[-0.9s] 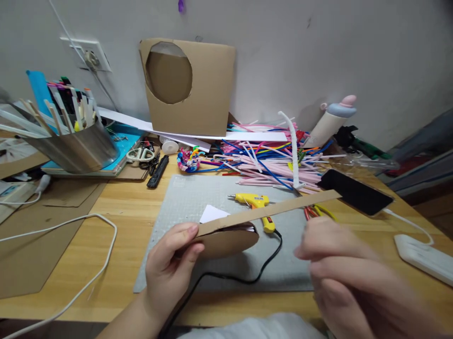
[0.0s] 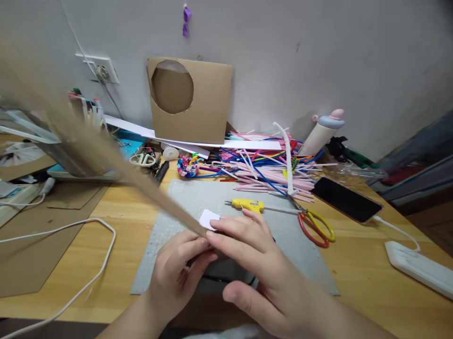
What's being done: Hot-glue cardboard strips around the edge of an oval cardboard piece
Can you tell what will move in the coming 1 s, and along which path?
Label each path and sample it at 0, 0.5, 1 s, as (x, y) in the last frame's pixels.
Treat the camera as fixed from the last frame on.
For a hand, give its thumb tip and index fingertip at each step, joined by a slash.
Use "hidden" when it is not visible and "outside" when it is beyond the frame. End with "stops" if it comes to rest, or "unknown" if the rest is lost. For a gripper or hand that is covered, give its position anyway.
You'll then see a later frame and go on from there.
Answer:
oval cardboard piece with attached strip: (221, 256) (219, 244) hidden
left hand: (206, 253)/(211, 244) (204, 251)/(202, 239) unknown
right hand: (222, 295)/(206, 241) (236, 252)/(225, 218) (255, 214)/(257, 210)

